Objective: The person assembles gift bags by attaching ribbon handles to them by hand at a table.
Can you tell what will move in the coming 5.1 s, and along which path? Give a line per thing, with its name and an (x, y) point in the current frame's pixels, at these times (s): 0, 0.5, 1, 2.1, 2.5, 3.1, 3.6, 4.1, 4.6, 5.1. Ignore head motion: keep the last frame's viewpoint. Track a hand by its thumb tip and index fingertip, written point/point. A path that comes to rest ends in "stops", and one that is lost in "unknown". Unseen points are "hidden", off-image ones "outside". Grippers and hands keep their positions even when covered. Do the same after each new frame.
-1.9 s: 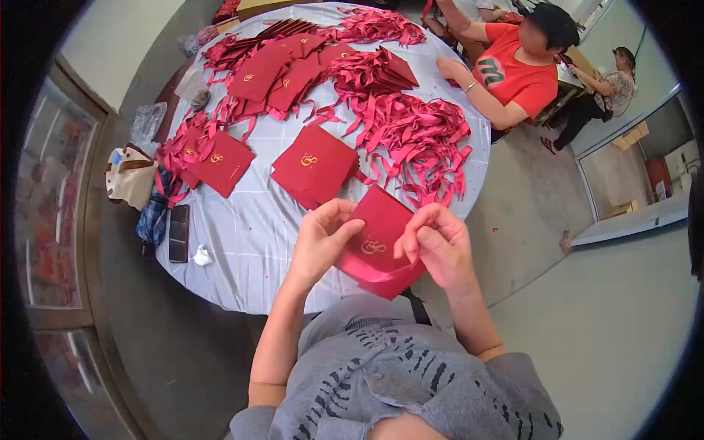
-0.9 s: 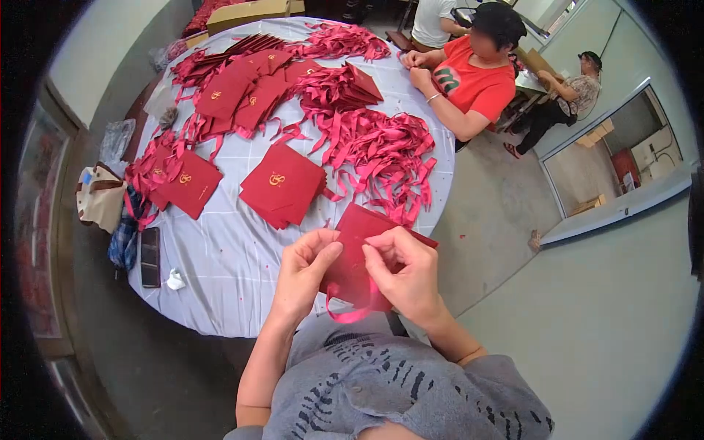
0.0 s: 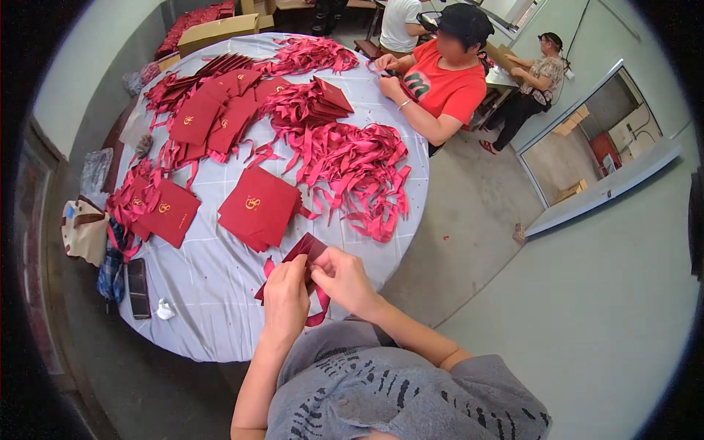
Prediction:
red paper gift bag: (299, 262) (281, 275) (274, 282) (276, 276) (292, 272) (286, 273) (291, 274) (296, 290) (304, 301) (305, 301)
pink ribbon handle: (321, 306) (313, 307) (317, 297) (309, 297) (285, 249) (287, 248) (284, 248) (294, 280) stops
left hand: (303, 274)/(302, 256) (292, 289)/(293, 267) (296, 280)/(291, 275) (295, 281)/(293, 279) (292, 283)/(292, 278) (299, 280)/(293, 275) (294, 279)/(293, 275) (238, 282)/(239, 277) (273, 275)/(278, 280) (265, 267)/(266, 270)
right hand: (313, 266)/(318, 266) (305, 275)/(307, 263) (301, 267)/(301, 265) (297, 268)/(295, 266) (274, 225)/(273, 223) (299, 258)/(288, 257) (285, 255)/(284, 254) (300, 247)/(301, 249) (299, 260)/(303, 262) (302, 257)/(311, 262)

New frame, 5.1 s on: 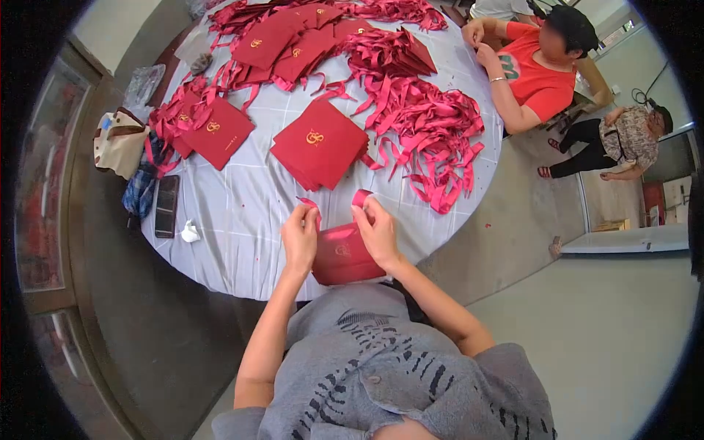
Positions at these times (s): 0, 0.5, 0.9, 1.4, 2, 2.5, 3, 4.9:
red paper gift bag: (345, 254) (359, 247) (359, 247) (361, 246) (359, 246) (360, 251) (339, 253) (344, 237)
pink ribbon handle: (340, 234) (348, 222) (349, 224) (328, 198) (365, 199) (362, 198) (316, 196) (368, 220)
left hand: (312, 208)/(313, 211) (361, 264)/(359, 230) (362, 266)/(360, 231) (362, 260)/(356, 234) (360, 262)/(359, 228) (356, 255)/(352, 224) (317, 226)/(317, 212) (312, 243)/(316, 236)
right hand: (355, 207)/(363, 215) (365, 201)/(370, 195) (370, 178)/(379, 169) (322, 204)/(330, 199) (374, 219)/(381, 207) (371, 212)/(381, 203) (326, 237)/(315, 221) (408, 318)/(405, 321)

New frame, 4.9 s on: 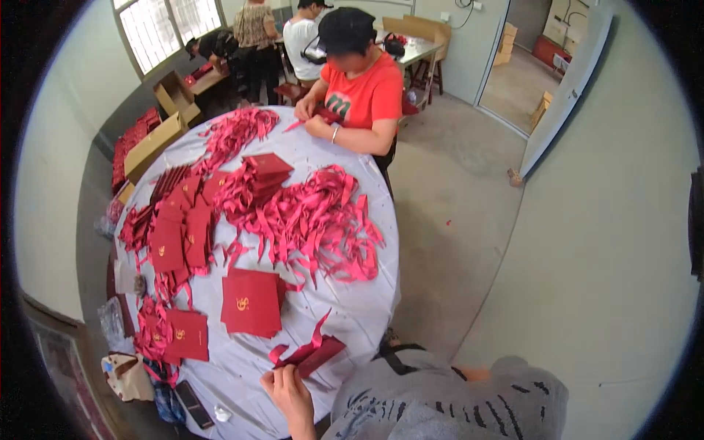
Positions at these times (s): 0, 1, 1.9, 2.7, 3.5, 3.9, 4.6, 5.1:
red paper gift bag: (311, 356) (310, 357) (314, 356) (316, 353) (304, 373) (304, 366) (294, 375) (297, 380)
pink ribbon handle: (318, 332) (310, 333) (307, 333) (297, 329) (272, 362) (281, 348) (259, 398) (257, 389)
pink ribbon handle: hidden hidden hidden hidden (316, 284) (346, 308) (343, 311) (298, 365)
left hand: (294, 376)/(291, 370) (292, 372)/(289, 366) (292, 374)/(290, 366) (302, 376)/(297, 374) (303, 399)/(296, 398) (305, 396)/(297, 387) (284, 401)/(276, 397) (275, 397)/(272, 388)
right hand: (440, 351)/(441, 355) (405, 311)/(407, 318) (411, 306)/(413, 313) (423, 256)/(423, 261) (318, 288)/(318, 286) (352, 310)/(353, 306) (303, 305)/(305, 305) (283, 389)/(280, 384)

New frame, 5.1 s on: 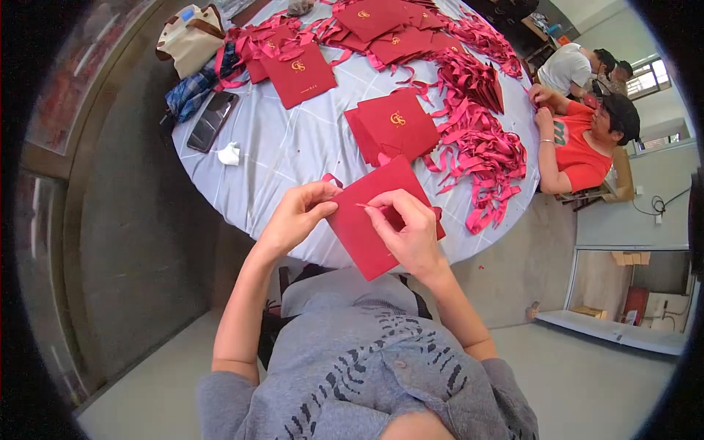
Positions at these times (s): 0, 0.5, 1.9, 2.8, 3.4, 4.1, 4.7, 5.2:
red paper gift bag: (376, 218) (381, 212) (356, 203) (370, 201) (368, 200) (378, 196) (381, 197) (392, 195)
pink ribbon handle: (331, 179) (332, 174) (340, 173) (344, 181) (344, 177) (389, 178) stops
pink ribbon handle: (424, 213) (422, 209) (357, 212) (399, 217) (377, 228) (367, 220) (392, 226) (409, 224)
left hand: (335, 204)/(342, 195) (340, 202)/(348, 195) (341, 207)/(348, 196) (352, 221)/(365, 208) (357, 218)/(364, 207) (357, 210)/(358, 204) (355, 209)/(364, 195) (372, 204)/(381, 190)
right hand: (371, 211)/(379, 205) (363, 208)/(372, 207) (359, 192)/(358, 195) (325, 159)/(328, 154) (313, 142)/(317, 140) (376, 231)/(380, 227) (431, 242)/(430, 243) (444, 235)/(445, 227)

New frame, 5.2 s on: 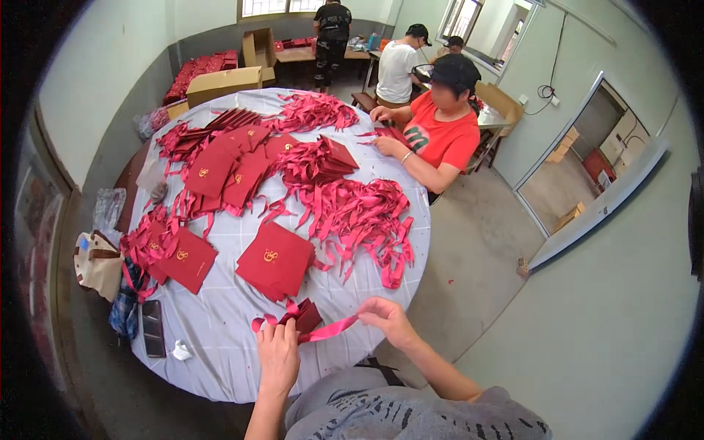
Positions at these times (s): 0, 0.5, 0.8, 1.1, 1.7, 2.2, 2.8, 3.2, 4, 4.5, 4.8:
red paper gift bag: (301, 319) (302, 317) (315, 324) (313, 325) (304, 316) (295, 324) (296, 327) (290, 328) (287, 335) (292, 339) (304, 337)
pink ribbon handle: (292, 307) (278, 295) (282, 296) (281, 301) (282, 298) (286, 306) (280, 314) (275, 323) (274, 328) (275, 331) (281, 331)
pink ribbon handle: (330, 329) (314, 341) (326, 354) (324, 360) (323, 361) (324, 360) (322, 363) (316, 361) (322, 355) (323, 355) (305, 324)
left hand: (293, 335)/(290, 321) (285, 312)/(284, 307) (288, 314)/(292, 309) (289, 320)/(294, 314) (291, 321)/(290, 312) (294, 329)/(293, 318) (295, 338)/(293, 322) (296, 343)/(296, 321) (300, 341)/(294, 333) (301, 344)/(299, 338) (303, 348)/(305, 340)
right hand: (361, 317)/(358, 311) (332, 314)/(322, 311) (318, 317)/(316, 316) (312, 327)/(313, 319) (308, 319)/(310, 316) (309, 320)/(313, 320) (301, 326)/(303, 330) (305, 331)/(307, 327) (306, 331)/(305, 327) (298, 322)/(300, 320) (286, 304)/(290, 300)

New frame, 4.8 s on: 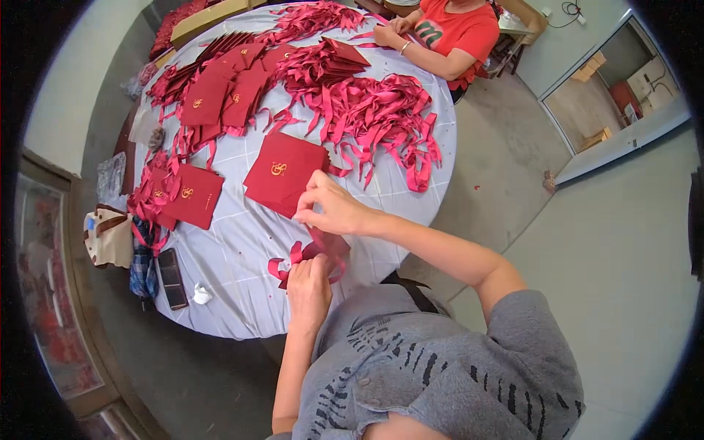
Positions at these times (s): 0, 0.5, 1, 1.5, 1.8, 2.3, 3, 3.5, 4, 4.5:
red paper gift bag: (323, 255) (327, 253) (321, 255) (315, 258) (315, 259) (318, 254) (320, 263) (334, 272) (339, 273) (334, 277)
pink ribbon handle: (323, 241) (312, 227) (312, 227) (312, 225) (316, 228) (321, 229) (323, 225) (326, 260) (329, 258) (322, 258)
left hand: (324, 269)/(324, 259) (337, 267)/(331, 263) (334, 267)/(329, 261) (333, 271)/(330, 263) (333, 272)/(331, 262) (335, 273)/(333, 265) (332, 264)/(328, 262) (290, 261)/(304, 270) (293, 243)/(300, 238) (267, 225)/(274, 223)
right hand: (299, 221)/(304, 215) (296, 191)/(303, 191) (320, 249)/(319, 229) (320, 234)/(320, 228) (312, 229)/(312, 232) (313, 222)/(316, 222) (319, 232)/(320, 234) (326, 227)/(331, 231) (324, 237)/(329, 236) (321, 236)/(326, 236)

